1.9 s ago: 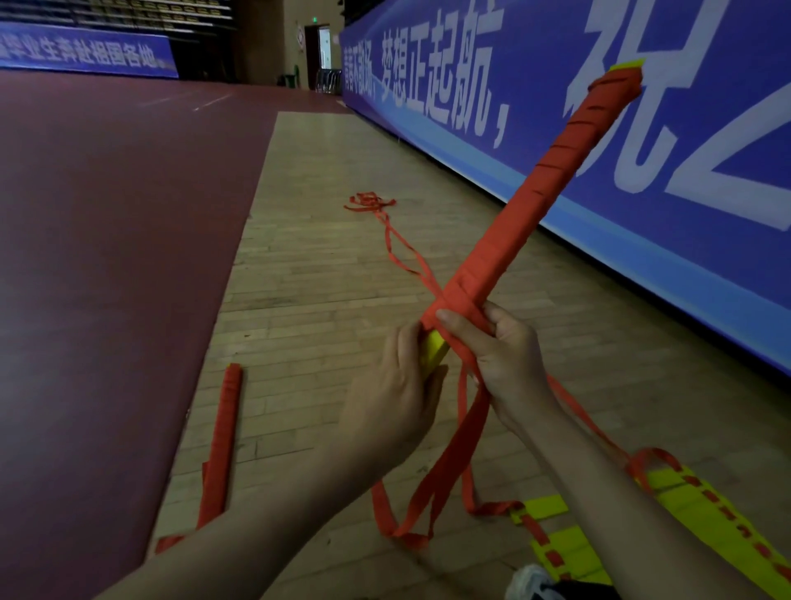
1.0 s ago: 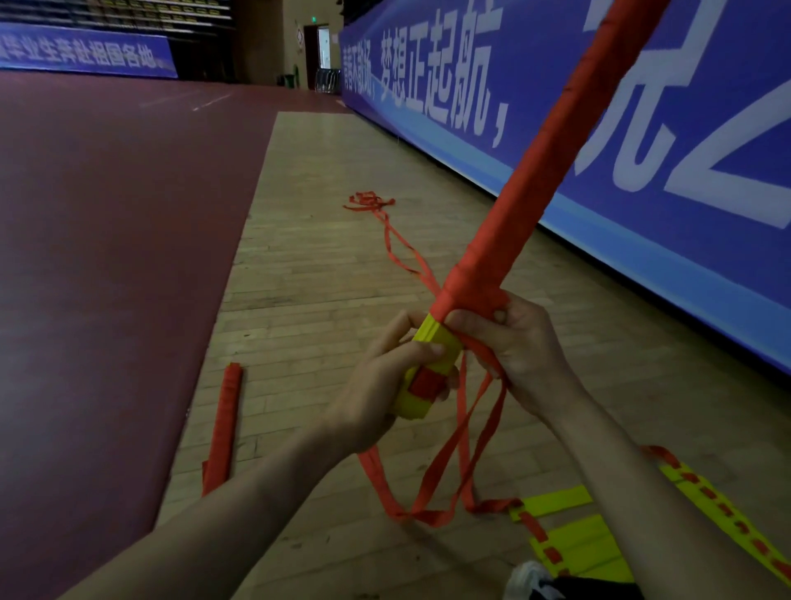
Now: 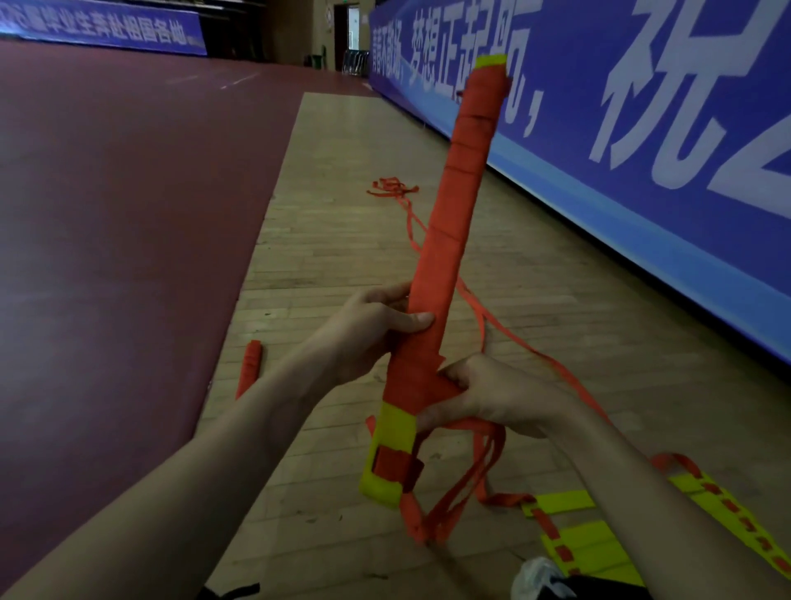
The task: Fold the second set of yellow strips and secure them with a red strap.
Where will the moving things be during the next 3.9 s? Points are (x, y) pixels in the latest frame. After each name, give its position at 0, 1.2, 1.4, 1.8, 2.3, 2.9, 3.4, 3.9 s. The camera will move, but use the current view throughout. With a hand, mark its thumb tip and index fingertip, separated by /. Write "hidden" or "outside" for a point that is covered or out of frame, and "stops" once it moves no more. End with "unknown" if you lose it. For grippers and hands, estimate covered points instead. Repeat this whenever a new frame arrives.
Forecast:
bundle of yellow strips wrapped in red strap: (439, 266) (418, 300) (419, 297) (415, 296) (393, 289) (406, 295) (391, 283) (383, 284)
left hand: (431, 322)/(447, 290) (424, 299)/(446, 297) (418, 291)/(455, 292) (463, 323)/(432, 306) (411, 326)/(422, 310) (434, 305)/(434, 304) (414, 323)/(409, 293) (409, 293)/(419, 262)
right hand: (416, 428)/(407, 411) (420, 424)/(432, 418) (409, 427)/(424, 427) (394, 439)/(409, 435) (409, 437)/(413, 426) (399, 435)/(413, 432) (384, 439)/(386, 417) (400, 439)/(399, 425)

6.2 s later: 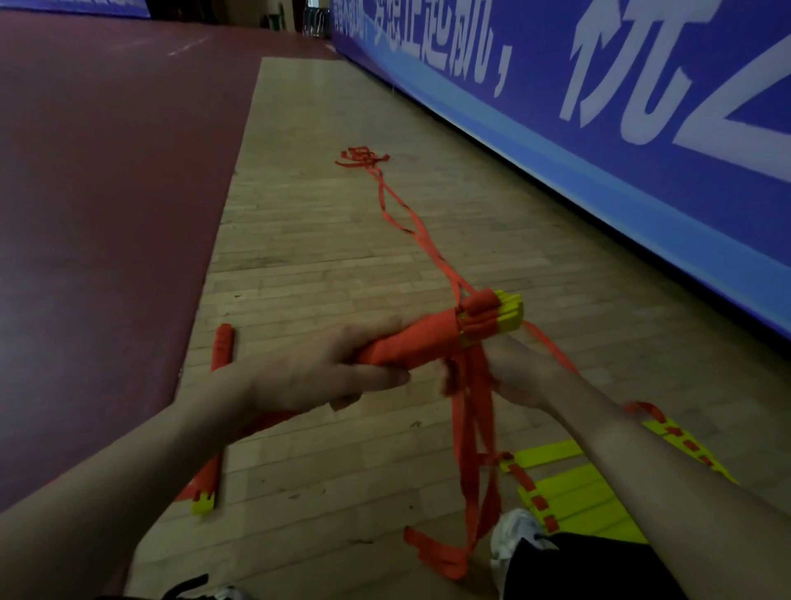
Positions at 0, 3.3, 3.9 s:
bundle of yellow strips wrapped in red strap: (352, 369) (315, 378) (266, 388)
left hand: (407, 376)/(438, 323) (408, 321)/(382, 336) (412, 344)/(373, 331)
right hand: (436, 345)/(425, 350) (414, 333)/(420, 329) (398, 299)/(406, 320)

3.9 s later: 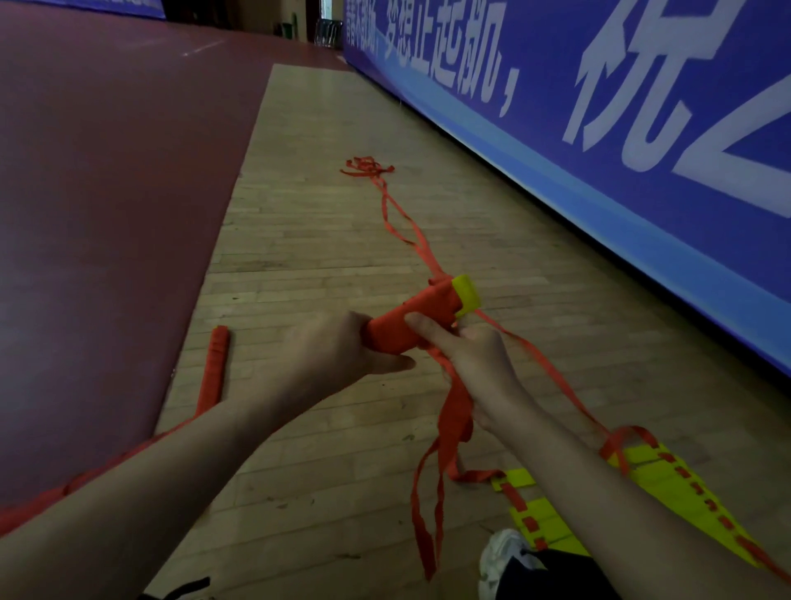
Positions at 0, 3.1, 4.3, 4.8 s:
bundle of yellow strips wrapped in red strap: (266, 396) (321, 385) (339, 375) (340, 387)
left hand: (414, 359)/(375, 344) (407, 314)/(393, 343) (438, 338)/(415, 330) (402, 352)/(394, 374)
right hand: (403, 314)/(409, 334) (425, 333)/(438, 338) (438, 277)/(457, 337) (452, 292)/(462, 323)

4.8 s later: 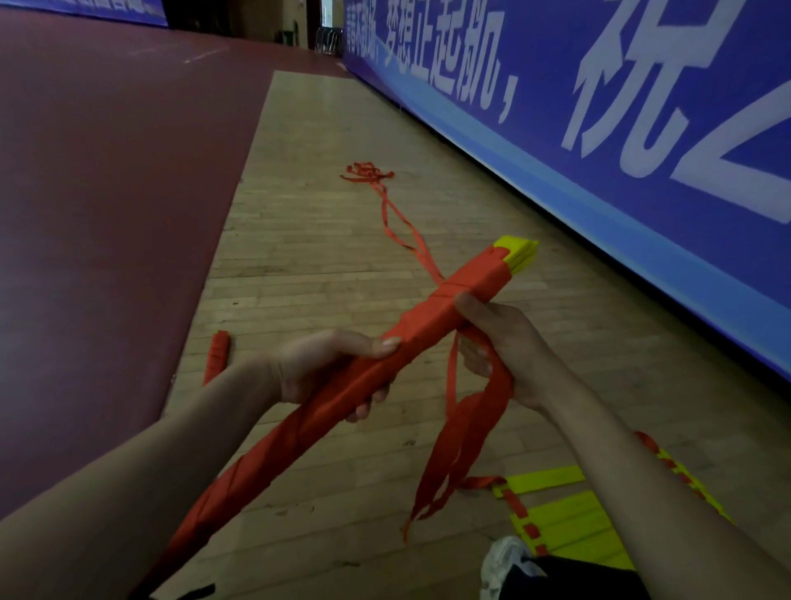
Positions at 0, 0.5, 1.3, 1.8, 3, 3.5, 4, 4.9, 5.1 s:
bundle of yellow strips wrapped in red strap: (342, 393) (326, 395) (309, 386) (354, 382) (350, 367) (351, 382) (349, 379) (337, 370) (339, 372)
left hand: (403, 359)/(395, 380) (405, 348)/(392, 361) (415, 337)/(405, 305) (437, 354)/(421, 329) (409, 354)/(399, 345) (421, 360)/(399, 343) (394, 332)/(396, 363) (389, 344)/(377, 363) (388, 335)/(385, 356)
right hand: (453, 299)/(463, 329) (448, 328)/(451, 352) (437, 302)/(433, 338) (442, 301)/(437, 328) (436, 298)/(434, 331) (450, 299)/(435, 337) (456, 287)/(463, 345) (432, 328)/(431, 339) (423, 341)/(430, 345)

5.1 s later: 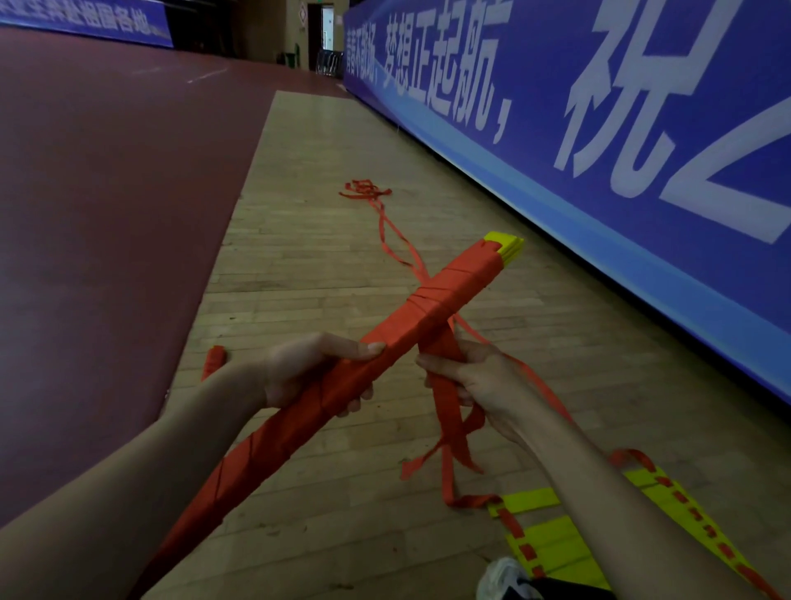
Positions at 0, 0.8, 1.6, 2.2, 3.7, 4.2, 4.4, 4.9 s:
left hand: (382, 353)/(379, 374) (397, 359)/(384, 359) (398, 350)/(394, 392) (392, 364)/(384, 373) (379, 362)/(378, 384) (376, 361)/(387, 355) (379, 363)/(385, 355) (373, 361)/(376, 356)
right hand: (417, 359)/(424, 363) (425, 341)/(432, 360) (433, 326)/(422, 358) (421, 358)/(421, 371) (418, 321)/(417, 353) (416, 344)/(415, 361) (416, 351)/(419, 364) (417, 353)/(422, 363)

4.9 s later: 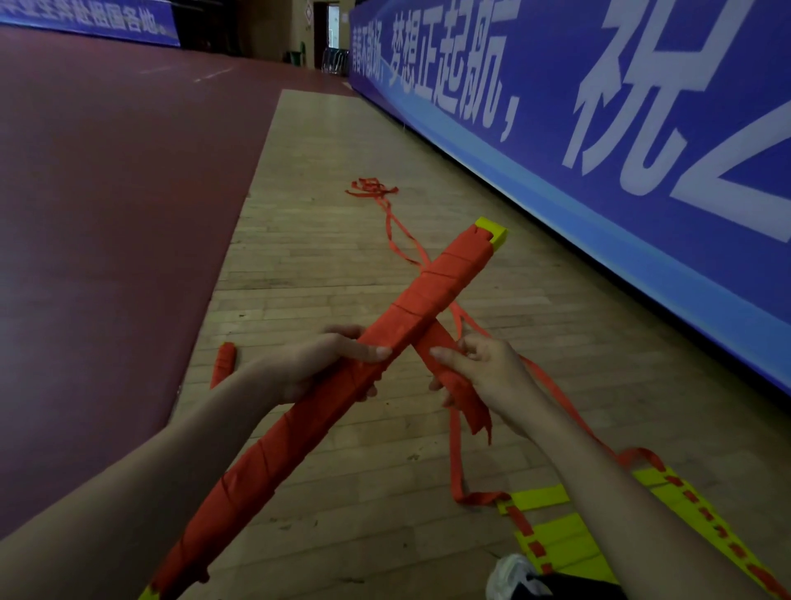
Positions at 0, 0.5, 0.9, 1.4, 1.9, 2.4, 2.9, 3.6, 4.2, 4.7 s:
bundle of yellow strips wrapped in red strap: (335, 386) (340, 393) (339, 380) (366, 396) (367, 385) (376, 385) (401, 378) (354, 394) (277, 397) (255, 438)
left hand: (389, 357)/(390, 353) (405, 364)/(392, 345) (412, 353)/(416, 312) (416, 340)/(423, 320) (409, 347)/(403, 362) (414, 351)/(404, 353) (426, 378)/(429, 345) (370, 387)/(365, 376) (274, 395)/(283, 383) (217, 442)/(212, 435)
right hand: (431, 350)/(436, 360) (426, 360)/(421, 361) (439, 316)/(421, 356) (448, 316)/(442, 342) (435, 325)/(425, 340) (442, 350)/(425, 353) (441, 333)/(430, 340) (407, 337)/(404, 341) (291, 361)/(291, 353) (263, 399)/(270, 393)

